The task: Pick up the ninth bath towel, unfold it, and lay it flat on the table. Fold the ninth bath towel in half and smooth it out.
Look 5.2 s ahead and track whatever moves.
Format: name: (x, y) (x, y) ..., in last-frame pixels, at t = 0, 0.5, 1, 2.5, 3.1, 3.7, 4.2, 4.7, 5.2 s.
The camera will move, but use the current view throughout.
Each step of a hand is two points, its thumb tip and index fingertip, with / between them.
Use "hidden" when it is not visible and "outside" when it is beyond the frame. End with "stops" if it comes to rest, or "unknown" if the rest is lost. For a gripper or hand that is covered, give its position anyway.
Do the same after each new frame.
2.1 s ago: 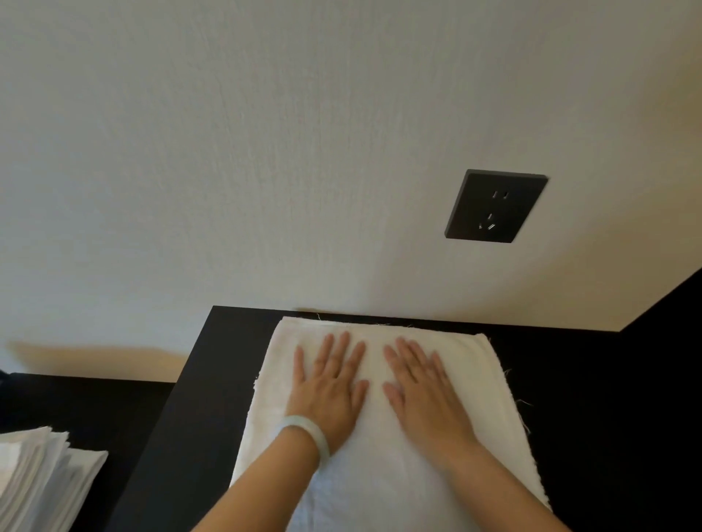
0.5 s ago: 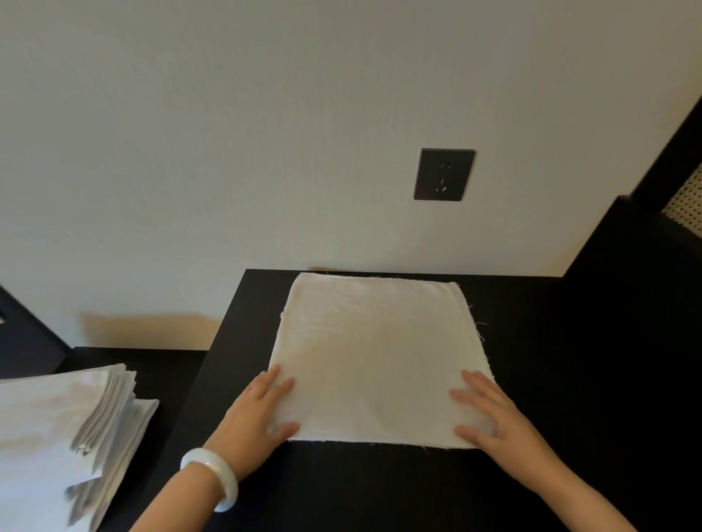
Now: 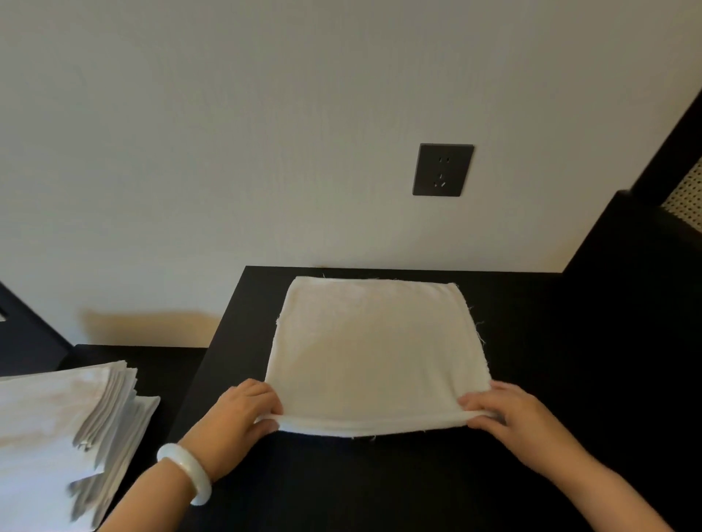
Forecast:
white bath towel: (377, 353) (380, 380) (377, 375) (376, 357) (376, 357) (376, 357) (376, 357) (376, 357) (370, 359)
left hand: (281, 424)/(287, 422) (290, 349)/(287, 350) (285, 326)/(289, 331) (310, 352)/(298, 323) (305, 368)/(290, 338) (281, 383)/(276, 390) (291, 364)/(284, 338) (354, 352)/(348, 319) (452, 370)/(470, 347)
right hand: (465, 426)/(457, 420) (451, 348)/(455, 346) (455, 335)/(456, 335) (450, 352)/(479, 326) (442, 370)/(464, 341) (273, 356)/(266, 327) (283, 342)/(284, 309) (464, 347)/(470, 319) (488, 401)/(495, 403)

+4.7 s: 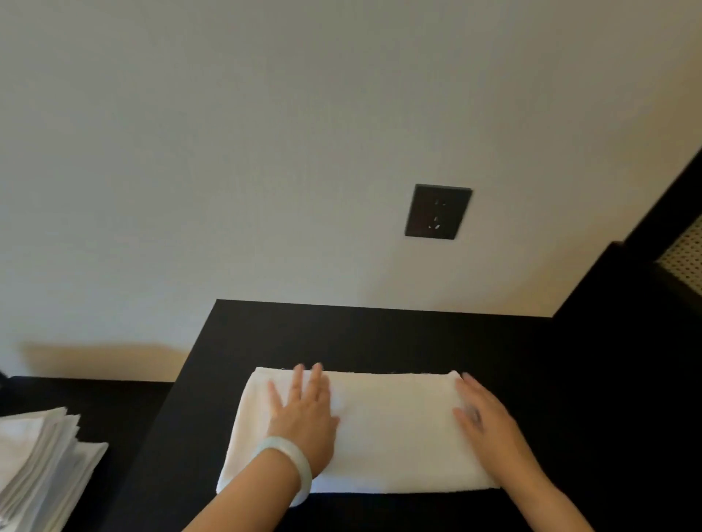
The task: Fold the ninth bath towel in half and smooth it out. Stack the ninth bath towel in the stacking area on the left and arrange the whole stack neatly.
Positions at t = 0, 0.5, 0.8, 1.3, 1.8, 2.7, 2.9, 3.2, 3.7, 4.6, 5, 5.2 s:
white bath towel: (362, 431) (354, 428) (354, 422) (351, 423) (349, 428) (359, 430) (337, 448) (222, 495) outside outside outside outside
left hand: (335, 410)/(329, 369) (443, 435)/(462, 406) (449, 443)/(462, 406) (450, 444)/(461, 404) (441, 433)/(452, 390) (249, 426)/(238, 423) (220, 451)/(222, 442) (76, 508)/(84, 489) outside outside outside outside
right hand: (456, 404)/(461, 372) (482, 472)/(490, 474) (480, 466)/(502, 493) (483, 478)/(500, 494) (474, 405)/(486, 389) (449, 419)/(467, 425) (422, 416)/(433, 412) (312, 430)/(318, 412) outside outside/(10, 473) (9, 447)/(2, 431) (37, 489)/(71, 471)

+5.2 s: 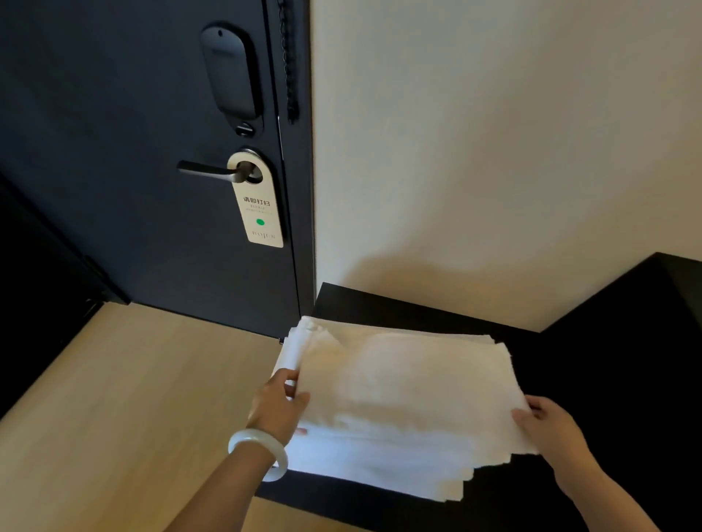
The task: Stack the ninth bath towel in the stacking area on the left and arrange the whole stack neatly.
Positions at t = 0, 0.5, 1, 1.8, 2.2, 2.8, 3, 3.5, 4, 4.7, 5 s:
white bath towel: (408, 388) (405, 395) (370, 408) (359, 395) (341, 391) (342, 385) (333, 386) (335, 396) (336, 385) (342, 391) (344, 387)
left hand: (306, 389)/(303, 376) (295, 402)/(287, 386) (298, 423)/(280, 414) (300, 408)/(294, 409) (302, 409)/(287, 418) (302, 405)/(282, 406) (286, 403)/(277, 403) (297, 451)/(268, 445) (294, 442)/(290, 453) (277, 442)/(283, 434) (281, 435)/(280, 429)
right hand: (515, 410)/(526, 398) (332, 369)/(326, 346) (311, 363)/(315, 368) (323, 377)/(313, 365) (332, 360)/(307, 357) (329, 369)/(308, 362) (310, 370)/(288, 366) (310, 369)/(276, 368) (264, 442)/(294, 392) (306, 450)/(292, 392) (316, 451)/(291, 397)

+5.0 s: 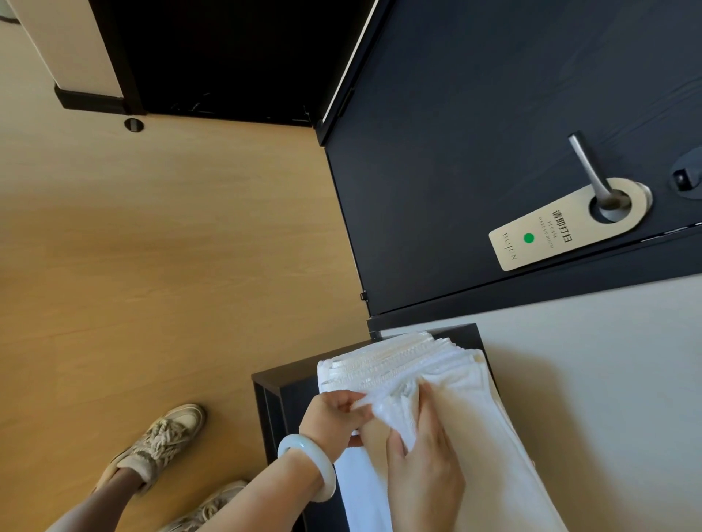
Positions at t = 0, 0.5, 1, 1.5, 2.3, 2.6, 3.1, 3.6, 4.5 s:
white bath towel: (469, 466) (467, 474) (447, 459) (439, 446) (435, 460) (438, 448) (428, 450) (427, 440) (442, 463)
stack of folded white towels: (378, 362) (378, 362) (378, 362) (378, 362) (378, 362) (378, 362) (378, 362) (378, 362) (390, 450)
left hand: (369, 408)/(371, 402) (365, 401)/(370, 402) (420, 450)/(378, 389) (404, 398)/(371, 369) (406, 418)/(374, 399) (395, 396)/(369, 378) (378, 427)/(364, 374) (416, 371)/(411, 359) (339, 381)/(363, 385)
right hand: (377, 460)/(412, 400) (375, 457)/(407, 403) (451, 416)/(459, 382) (466, 413)/(474, 415) (432, 402)/(458, 369) (421, 394)/(452, 365) (406, 373)/(430, 345) (443, 384)/(477, 372) (437, 395)/(465, 368)

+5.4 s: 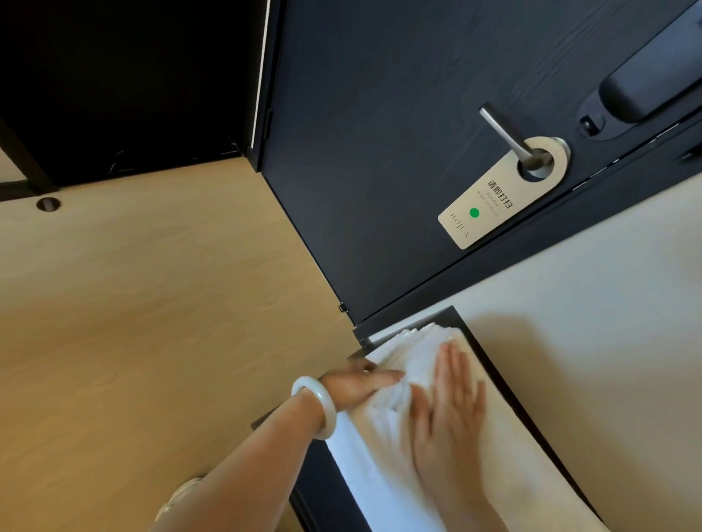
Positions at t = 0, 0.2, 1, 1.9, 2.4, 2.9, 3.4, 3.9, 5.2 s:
white bath towel: (466, 466) (466, 469) (466, 469) (466, 469) (466, 469) (487, 478) (486, 484) (478, 469) (488, 494)
stack of folded white towels: (406, 483) (416, 494) (416, 494) (416, 494) (424, 493) (430, 497) (431, 496) (420, 488) (426, 507)
left hand: (406, 376)/(387, 378) (374, 359)/(374, 384) (400, 388)/(430, 352) (452, 433)/(474, 391) (362, 463)/(360, 456) (384, 413)/(381, 393) (392, 393)/(385, 377) (343, 397)/(349, 383) (386, 397)/(372, 375)
right hand: (418, 386)/(445, 347) (397, 384)/(422, 351) (532, 448)/(557, 427) outside outside outside outside outside outside

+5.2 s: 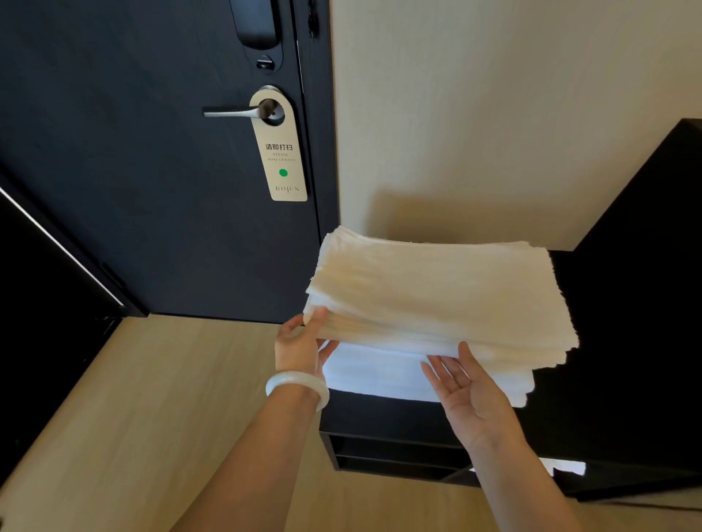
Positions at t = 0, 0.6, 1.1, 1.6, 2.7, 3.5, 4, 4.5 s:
left hand: (324, 311)/(309, 313) (315, 325)/(312, 330) (315, 323)/(309, 334) (325, 334)/(314, 333) (329, 349)/(336, 360) (331, 341)/(325, 332) (410, 352)/(411, 295) (411, 354)/(397, 299)
right hand: (453, 347)/(448, 347) (434, 354)/(438, 357) (433, 349)/(428, 355) (431, 355)/(432, 356) (535, 368)/(547, 356) (516, 403)/(519, 392) (566, 340)/(572, 342) (562, 291)/(575, 298)

